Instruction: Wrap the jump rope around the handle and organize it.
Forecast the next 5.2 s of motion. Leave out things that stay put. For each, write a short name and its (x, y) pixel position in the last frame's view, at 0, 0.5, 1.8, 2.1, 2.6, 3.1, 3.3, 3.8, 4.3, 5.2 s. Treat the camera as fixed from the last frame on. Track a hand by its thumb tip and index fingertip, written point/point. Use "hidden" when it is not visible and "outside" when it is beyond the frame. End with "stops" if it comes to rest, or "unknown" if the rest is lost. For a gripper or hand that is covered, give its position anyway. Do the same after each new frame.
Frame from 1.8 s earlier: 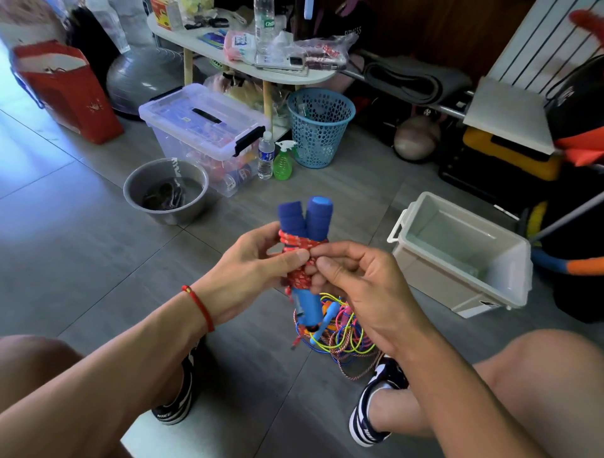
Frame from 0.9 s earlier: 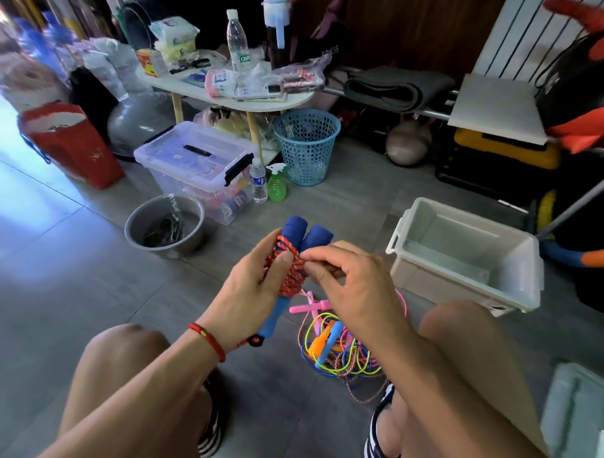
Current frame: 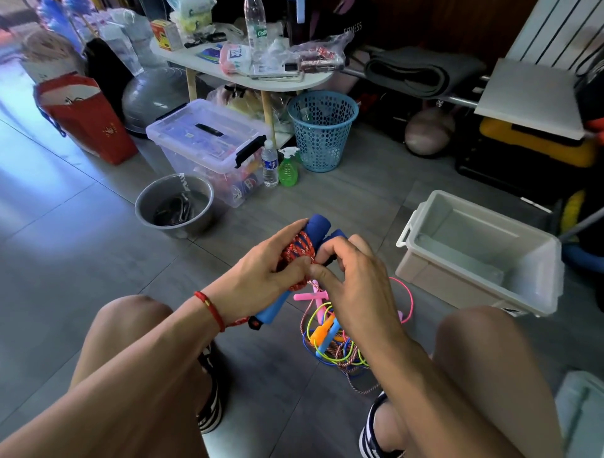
blue-handled jump rope with red cord: (296, 260) (297, 265) (287, 312) (288, 316) (285, 308) (293, 303) (292, 301) (294, 288) (300, 300) (308, 294)
left hand: (310, 257)/(312, 222) (307, 261)/(311, 228) (300, 279)/(299, 282) (298, 284)/(301, 286) (291, 289)/(296, 279) (303, 281)/(306, 273) (296, 283)/(301, 278) (297, 288)/(300, 283) (307, 303)/(310, 296) (318, 309)/(309, 267)
right hand: (308, 265)/(318, 265) (313, 269)/(323, 264) (311, 294)/(319, 289) (305, 294)/(312, 291) (302, 293)/(306, 287) (312, 280)/(310, 275) (308, 282)/(310, 289) (315, 287)/(308, 286) (318, 298)/(321, 294) (322, 297)/(333, 295)

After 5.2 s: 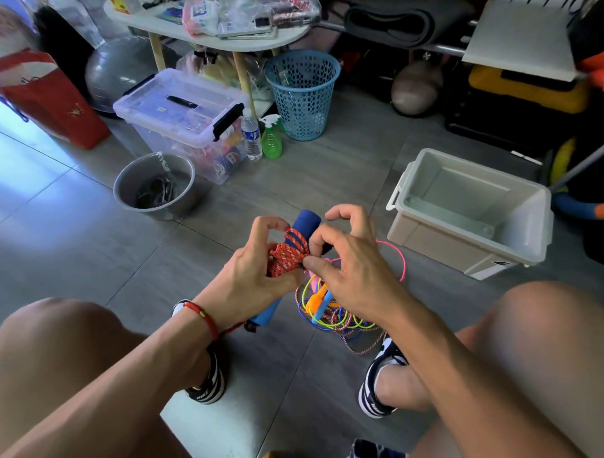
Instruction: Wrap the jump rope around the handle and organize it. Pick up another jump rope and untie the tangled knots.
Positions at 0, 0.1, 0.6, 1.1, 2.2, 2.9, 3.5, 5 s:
blue-handled jump rope with red cord: (288, 257) (287, 258) (295, 262) (316, 257) (551, 328) (454, 397) (486, 402) (486, 402)
pink-handled jump rope with striped cord: hidden hidden hidden hidden hidden hidden (374, 275) (303, 256)
left hand: (303, 273)/(290, 231) (301, 272)/(291, 234) (312, 277)/(303, 252) (330, 273)/(338, 247) (568, 242)/(576, 219) (550, 294)/(545, 287) (472, 240)/(486, 234) (258, 237)/(264, 211)
right hand: (306, 261)/(317, 257) (307, 262)/(320, 262) (309, 269)/(321, 273) (342, 266)/(351, 281) outside/(583, 328) (489, 411)/(479, 409) outside (313, 271)/(316, 266)

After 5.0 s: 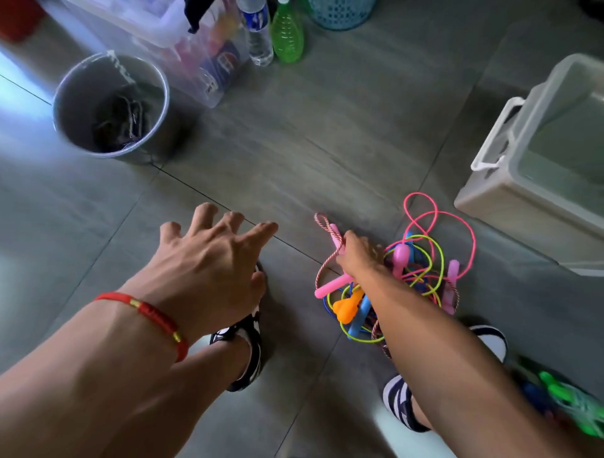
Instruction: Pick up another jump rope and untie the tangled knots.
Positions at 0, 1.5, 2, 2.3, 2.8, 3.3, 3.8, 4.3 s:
left hand: (269, 260)/(279, 202) (40, 48)/(133, 96) (365, 307)/(448, 258) (310, 214)/(304, 278) (395, 309)/(380, 238) (301, 203)/(316, 257) (360, 252)/(338, 196) (343, 147)/(364, 220)
right hand: (344, 252)/(349, 243) (549, 318)/(601, 352) (500, 354)/(532, 353) (512, 312)/(595, 347) (542, 361)/(585, 393) (531, 307)/(602, 347) outside (538, 304)/(600, 351)

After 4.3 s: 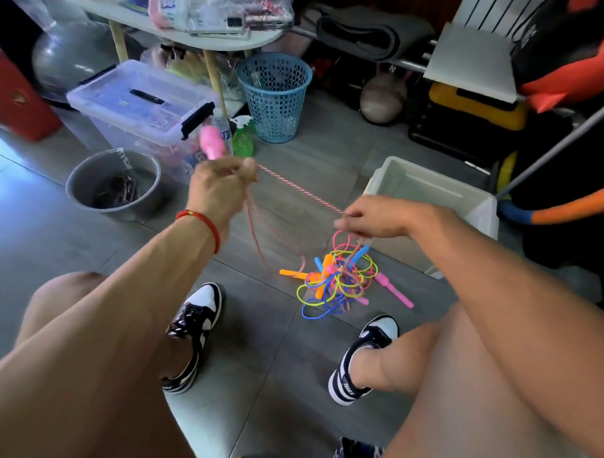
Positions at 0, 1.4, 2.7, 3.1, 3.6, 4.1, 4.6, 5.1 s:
pink-handled jump rope with striped cord: (260, 172) (271, 163) (303, 179) (272, 202) (309, 201) (298, 166) (297, 211) (317, 202)
tangled bunch of colorful jump ropes: (338, 278) (338, 278) (307, 262) (317, 247) (307, 277) (312, 257) (331, 268) (343, 264)
left hand: (253, 159)/(259, 175) (273, 149)/(279, 171) (313, 197)/(307, 216) (273, 200)/(275, 211) (320, 202)/(320, 222) (299, 167)/(301, 180) (319, 232)/(310, 229) (318, 227)/(309, 238)
right hand: (337, 224)/(359, 238) (336, 222)/(354, 234) (330, 245)/(324, 233) (350, 216)/(333, 216) (336, 253)/(330, 266) (326, 246)/(320, 228) (334, 234)/(332, 221) (348, 238)/(347, 233)

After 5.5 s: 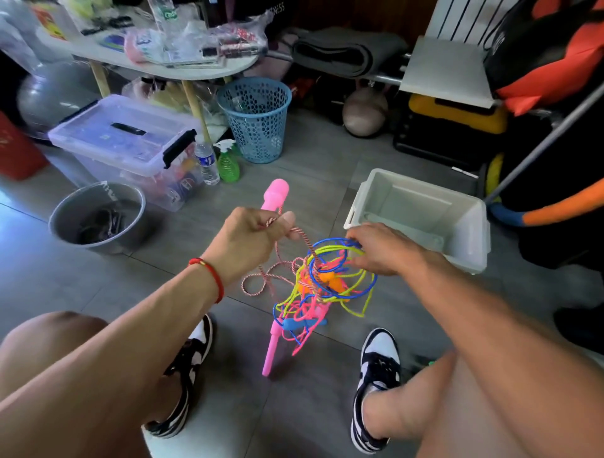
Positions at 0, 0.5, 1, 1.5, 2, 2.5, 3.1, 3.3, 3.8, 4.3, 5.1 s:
pink-handled jump rope with striped cord: (283, 222) (267, 187) (274, 183) (157, 242) (244, 285) (194, 268) (207, 268) (210, 269) (209, 271) (212, 271) (214, 270)
tangled bunch of colorful jump ropes: (321, 285) (307, 298) (294, 288) (337, 274) (342, 290) (320, 309) (335, 298) (342, 303) (330, 294) (329, 291) (338, 288)
left hand: (297, 210)/(297, 234) (258, 183)/(267, 204) (262, 185)/(278, 200) (107, 227)/(115, 201) (222, 285)/(215, 260) (284, 261)/(294, 268) (334, 281)/(304, 277) (344, 283)/(318, 274) (312, 271)/(295, 257) (336, 258)/(304, 259) (316, 243)/(297, 240)
right hand: (350, 261)/(348, 245) (318, 263)/(322, 261) (295, 238)/(291, 246) (356, 222)/(342, 229) (333, 249)/(329, 254) (314, 295)/(322, 286) (327, 273)/(326, 256) (327, 262)/(330, 248) (344, 270)/(336, 250) (343, 264)/(333, 249) (355, 261)/(344, 238)

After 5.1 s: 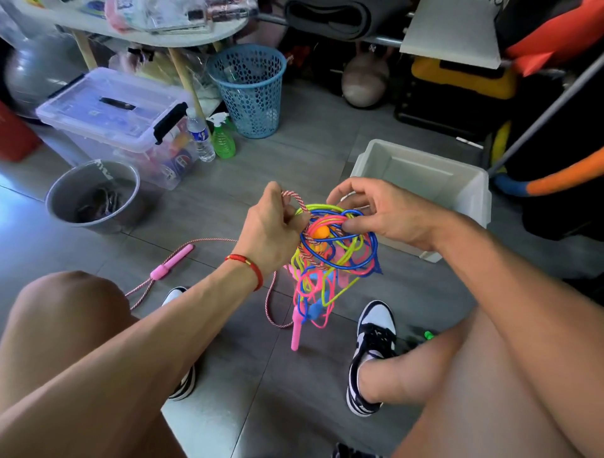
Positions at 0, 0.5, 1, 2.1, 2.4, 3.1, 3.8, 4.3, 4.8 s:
pink-handled jump rope with striped cord: (200, 241) (200, 241) (192, 241) (206, 242) (205, 242) (331, 218) (319, 217) (313, 228) (309, 228)
tangled bunch of colorful jump ropes: (327, 257) (323, 255) (306, 258) (316, 273) (316, 270) (294, 271) (301, 263) (299, 262) (295, 265)
left hand: (304, 213)/(284, 209) (313, 225)/(287, 212) (308, 236)/(285, 211) (313, 248)/(290, 241) (310, 250)/(292, 240) (282, 240)/(271, 227) (282, 232)/(277, 220) (299, 230)/(275, 216) (285, 232)/(281, 223)
right hand: (344, 229)/(332, 206) (340, 238)/(330, 210) (312, 234)/(310, 220) (336, 234)/(338, 233) (352, 227)/(348, 217) (379, 188)/(386, 192) (325, 215)/(322, 230) (333, 228)/(327, 231) (304, 240)/(300, 241)

